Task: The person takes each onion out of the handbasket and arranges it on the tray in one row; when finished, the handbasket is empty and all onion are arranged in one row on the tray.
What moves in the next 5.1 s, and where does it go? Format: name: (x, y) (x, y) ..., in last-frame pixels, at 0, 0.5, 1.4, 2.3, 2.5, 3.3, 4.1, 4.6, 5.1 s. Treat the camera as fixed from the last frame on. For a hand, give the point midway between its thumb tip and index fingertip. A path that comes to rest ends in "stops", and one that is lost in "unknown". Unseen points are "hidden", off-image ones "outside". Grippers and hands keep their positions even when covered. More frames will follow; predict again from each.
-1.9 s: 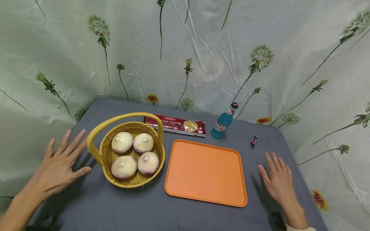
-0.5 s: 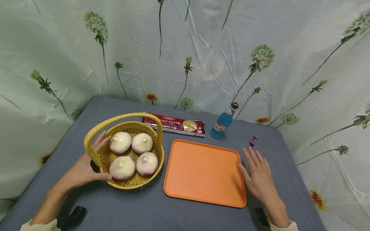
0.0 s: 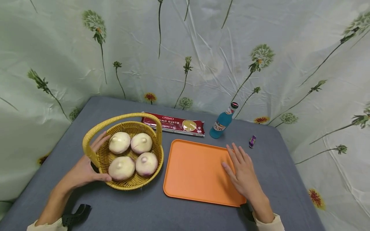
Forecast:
right hand: (224, 155) (212, 154) (171, 157) (148, 158) (146, 158) (141, 161) (139, 164) stops

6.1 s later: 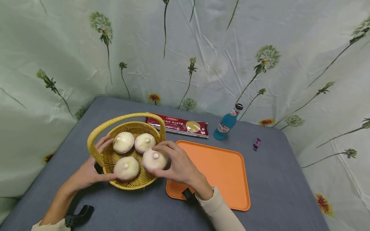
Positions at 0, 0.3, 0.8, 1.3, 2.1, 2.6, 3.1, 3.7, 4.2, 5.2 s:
white and purple onion: (155, 160) (160, 160) (169, 154) (176, 149) (183, 145) (183, 147) stops
right hand: (149, 162) (155, 161) (165, 154) (172, 149) (178, 145) (179, 147) (180, 148) (179, 148) (178, 147) (176, 146)

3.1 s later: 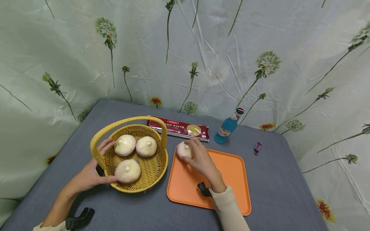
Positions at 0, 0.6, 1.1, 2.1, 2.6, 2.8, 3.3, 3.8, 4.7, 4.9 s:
right hand: (181, 151) (180, 151) (179, 150) (177, 149) (169, 155) (165, 157) (150, 164) (133, 168) (122, 171) (121, 171)

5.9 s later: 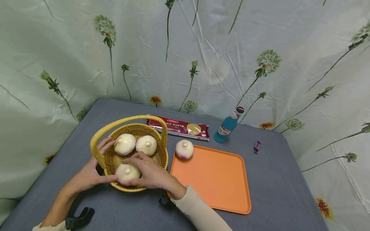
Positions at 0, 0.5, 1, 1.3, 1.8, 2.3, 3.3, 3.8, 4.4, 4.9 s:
white and purple onion: (128, 174) (127, 173) (128, 168) (130, 166) (140, 163) (151, 162) (176, 157) (187, 151) (198, 148) (203, 147)
right hand: (121, 174) (121, 173) (123, 168) (125, 167) (136, 164) (147, 162) (173, 157) (186, 150) (196, 147) (202, 145)

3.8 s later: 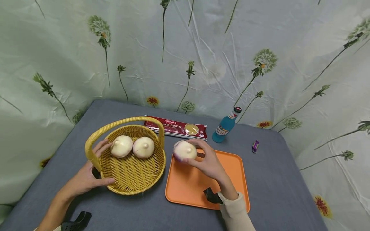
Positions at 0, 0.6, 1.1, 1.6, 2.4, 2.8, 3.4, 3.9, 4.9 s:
white and purple onion: (185, 152) (195, 149) (201, 148) (203, 150) (203, 153) stops
right hand: (183, 151) (194, 147) (199, 146) (201, 147) (201, 149) stops

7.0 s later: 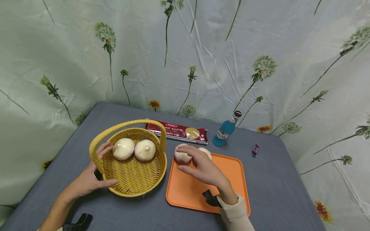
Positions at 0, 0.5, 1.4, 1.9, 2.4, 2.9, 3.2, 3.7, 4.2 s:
white and purple onion: (145, 150) (145, 150) (145, 151) (144, 152) (142, 161) (141, 163) (141, 165) (144, 166) (155, 165)
right hand: (175, 160) (156, 166) (136, 158) (135, 159) (135, 163) (133, 165) (133, 166) (136, 168) (146, 167)

